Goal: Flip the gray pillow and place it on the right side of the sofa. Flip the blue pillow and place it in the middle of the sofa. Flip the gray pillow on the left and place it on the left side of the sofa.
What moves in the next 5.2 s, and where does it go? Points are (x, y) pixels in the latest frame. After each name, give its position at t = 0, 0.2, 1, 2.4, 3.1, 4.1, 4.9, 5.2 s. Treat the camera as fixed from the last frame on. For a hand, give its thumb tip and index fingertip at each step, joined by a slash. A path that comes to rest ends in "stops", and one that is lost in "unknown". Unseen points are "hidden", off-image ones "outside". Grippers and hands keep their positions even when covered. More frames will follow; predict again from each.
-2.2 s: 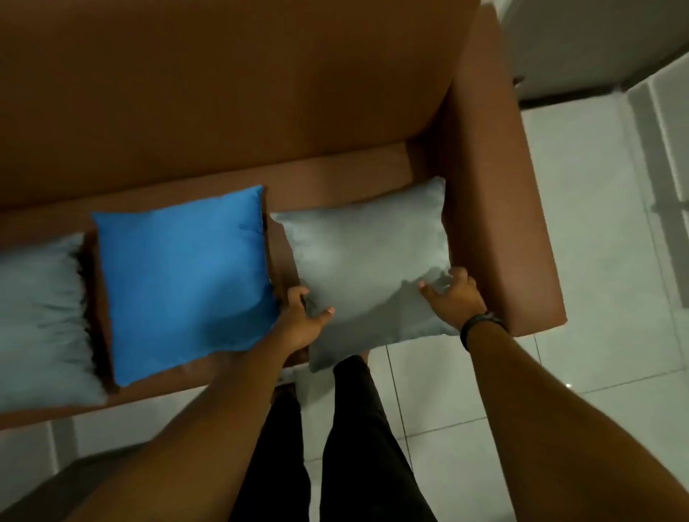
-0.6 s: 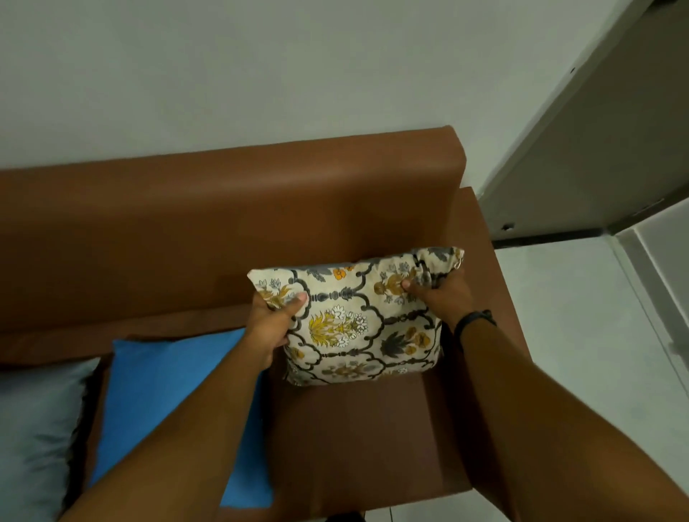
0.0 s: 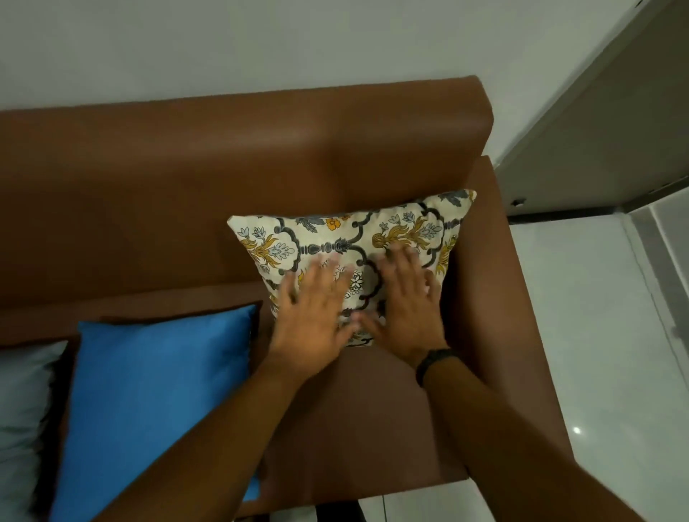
blue pillow with fan-patterned side: (156, 404) (156, 404) (166, 406) (126, 295) (125, 303) (70, 314) stops
gray pillow with cream floral side: (26, 430) (26, 430) (26, 430) (26, 430) (26, 430) (76, 415) (42, 294) (26, 287)
left hand: (360, 320)/(345, 259) (304, 325)/(324, 262) (111, 451)/(79, 424) (33, 275)/(36, 281) (110, 355)/(76, 290) outside outside outside
right hand: (353, 309)/(383, 251) (391, 313)/(441, 246) (193, 476)/(228, 433) (132, 266)/(219, 252) (150, 348)/(152, 275) outside outside outside

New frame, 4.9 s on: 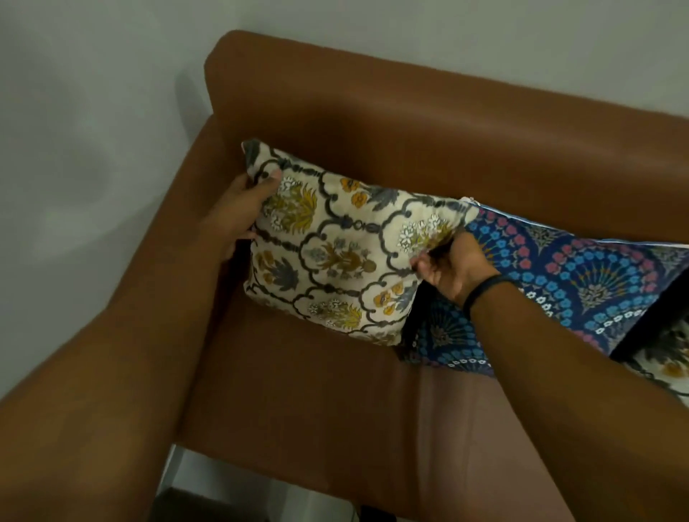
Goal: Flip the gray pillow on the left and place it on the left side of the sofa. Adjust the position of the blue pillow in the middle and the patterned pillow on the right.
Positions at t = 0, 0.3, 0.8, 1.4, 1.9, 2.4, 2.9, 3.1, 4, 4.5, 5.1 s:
gray pillow with cream floral side: (665, 357) (665, 357) (665, 357) (665, 357) (665, 357) (665, 357) (665, 357) (665, 357) (665, 357) outside outside
blue pillow with fan-patterned side: (544, 296) (544, 296) (544, 296) (544, 296) (544, 296) (544, 296) (533, 302) (515, 298) (486, 267) (435, 266) (435, 266)
gray pillow with cream floral side: (342, 248) (348, 238) (356, 235) (294, 239) (244, 220) (241, 237) (295, 258) (295, 258) (295, 258) hidden hidden
left hand: (281, 164)/(268, 169) (349, 285)/(329, 222) (326, 304)/(332, 232) (282, 297)/(185, 270) (262, 285)/(170, 289) (274, 317)/(214, 309) (516, 330)/(472, 249) (504, 330)/(456, 255) (515, 337)/(436, 293) outside outside
right hand: (451, 234)/(424, 241) (353, 288)/(381, 246) (341, 316)/(354, 251) (320, 275)/(318, 193) (285, 233)/(220, 165) (367, 295)/(403, 252) (580, 331)/(641, 305) (573, 331)/(618, 295) (597, 305)/(668, 244) outside outside

